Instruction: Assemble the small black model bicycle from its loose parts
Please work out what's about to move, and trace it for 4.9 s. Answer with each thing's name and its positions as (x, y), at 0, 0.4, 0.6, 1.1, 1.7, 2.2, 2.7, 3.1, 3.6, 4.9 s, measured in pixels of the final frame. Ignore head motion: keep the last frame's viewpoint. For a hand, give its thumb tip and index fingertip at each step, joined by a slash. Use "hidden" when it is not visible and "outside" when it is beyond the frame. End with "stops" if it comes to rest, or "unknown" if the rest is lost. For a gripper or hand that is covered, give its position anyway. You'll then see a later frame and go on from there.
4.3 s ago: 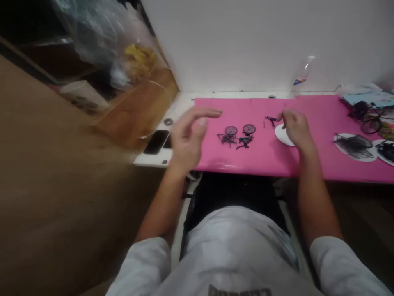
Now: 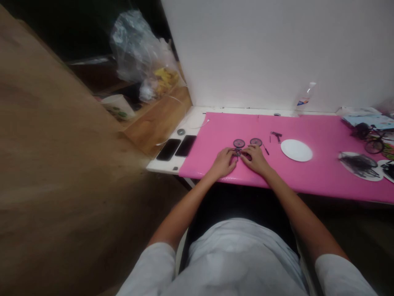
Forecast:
left hand: (236, 160)/(238, 155) (234, 158)/(237, 157) (235, 158)/(238, 158) (233, 157)/(237, 156) (227, 154)/(228, 152) (230, 155)/(229, 147) (209, 147)/(208, 143) (196, 147)/(196, 145) (196, 146)/(195, 144) (232, 158)/(233, 152)
right hand: (242, 156)/(240, 153) (246, 152)/(243, 150) (244, 154)/(241, 153) (246, 152)/(243, 151) (240, 158)/(240, 159) (245, 151)/(244, 152) (248, 149)/(248, 151) (248, 150)/(248, 151) stops

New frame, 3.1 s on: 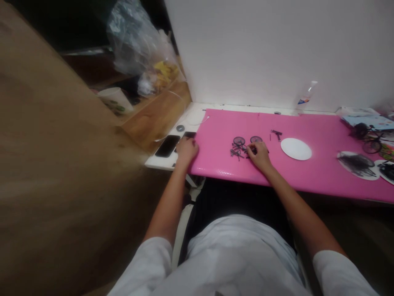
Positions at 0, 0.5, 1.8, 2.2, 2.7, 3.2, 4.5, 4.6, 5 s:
left hand: (196, 144)/(195, 141) (195, 143)/(194, 140) (231, 155)/(232, 150) (231, 155)/(235, 150) (229, 151)/(230, 151) (223, 150)/(224, 145) (227, 153)/(231, 151) stops

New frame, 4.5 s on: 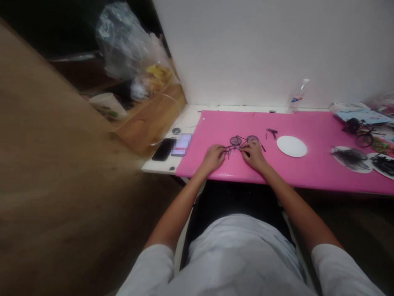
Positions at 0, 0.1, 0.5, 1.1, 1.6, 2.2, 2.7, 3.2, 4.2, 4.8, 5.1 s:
black model bicycle frame: (238, 144) (238, 144) (237, 144) (237, 144) (230, 147) (226, 147) stops
left hand: (224, 153)/(228, 151) (224, 153)/(228, 151) (224, 153)/(228, 151) (224, 153)/(227, 148) (228, 152)/(228, 143) (230, 148)/(232, 148) stops
right hand: (243, 152)/(238, 151) (243, 151)/(239, 151) (248, 147)/(241, 145) (250, 144)/(245, 141) (243, 148)/(233, 147) (246, 146)/(239, 142) (242, 153)/(239, 151) (243, 151)/(240, 149) (252, 148)/(245, 143) (248, 151)/(244, 153) (248, 151)/(242, 151)

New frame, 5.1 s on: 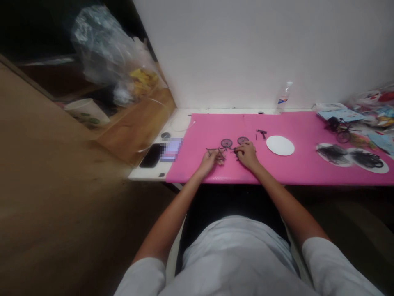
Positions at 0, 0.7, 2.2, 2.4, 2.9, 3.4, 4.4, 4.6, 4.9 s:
black model bicycle frame: (215, 151) (216, 151) (216, 151) (216, 151) (217, 151) (217, 151) (205, 150) stops
curved black model fender: hidden hidden hidden hidden hidden (238, 149) (239, 139) (241, 139) (242, 141)
left hand: (219, 148)/(224, 151) (219, 148)/(225, 151) (219, 148)/(225, 151) (219, 148)/(225, 151) (222, 150)/(225, 149) (221, 149)/(224, 150) (210, 145)/(213, 148) (205, 145)/(209, 149) (206, 143)/(211, 150)
right hand: (239, 152)/(233, 152) (241, 149)/(235, 149) (236, 149)/(234, 148) (236, 149)/(234, 148) (237, 149)/(235, 147) (247, 150)/(246, 139) (240, 146)/(238, 145) stops

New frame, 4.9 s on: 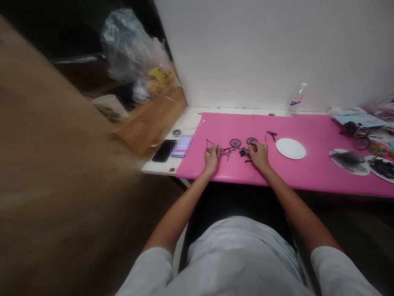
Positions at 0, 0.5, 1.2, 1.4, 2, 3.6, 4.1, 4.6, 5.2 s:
black model bicycle frame: (212, 147) (210, 148) (218, 148) (218, 148) (218, 148) (216, 147) (215, 146) (222, 146) (221, 144)
left hand: (216, 142)/(220, 149) (211, 143)/(214, 149) (221, 154)/(218, 150) (220, 153)/(217, 151) (219, 153)/(217, 152) (217, 152)/(213, 151) (216, 150)/(212, 149) (231, 151)/(222, 150) (228, 149)/(221, 146)
right hand: (250, 146)/(249, 145) (251, 149)/(249, 147) (251, 149)/(248, 149) (250, 150)/(248, 149) (250, 150)/(248, 149) (249, 150)/(247, 149) (251, 149)/(248, 147) (236, 149)/(237, 149) (240, 148)/(236, 146)

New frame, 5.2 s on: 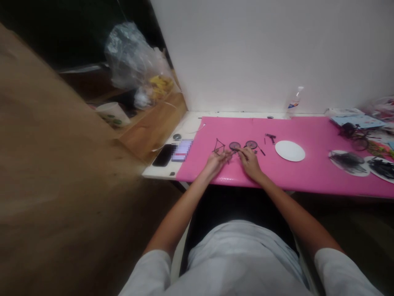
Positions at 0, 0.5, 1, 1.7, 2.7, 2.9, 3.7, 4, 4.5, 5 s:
black model bicycle frame: (220, 148) (220, 149) (221, 150) (220, 148) (226, 148) (225, 149) (231, 148) (232, 149) (231, 149) (228, 150)
left hand: (227, 152)/(220, 149) (226, 152)/(227, 147) (228, 153)/(229, 149) (225, 152)/(226, 148) (230, 155)/(231, 153) (230, 155)/(230, 154) (229, 154)/(231, 153) (228, 154)/(231, 153) (229, 154)/(232, 152) (230, 156)/(230, 155)
right hand: (239, 152)/(235, 150) (236, 156)/(233, 156) (237, 157)/(232, 157) (235, 159)/(230, 158) (233, 161)/(229, 158) (235, 159)/(231, 157) (231, 161)/(228, 158) (232, 160)/(229, 155) (233, 159)/(231, 156) (233, 159)/(228, 153)

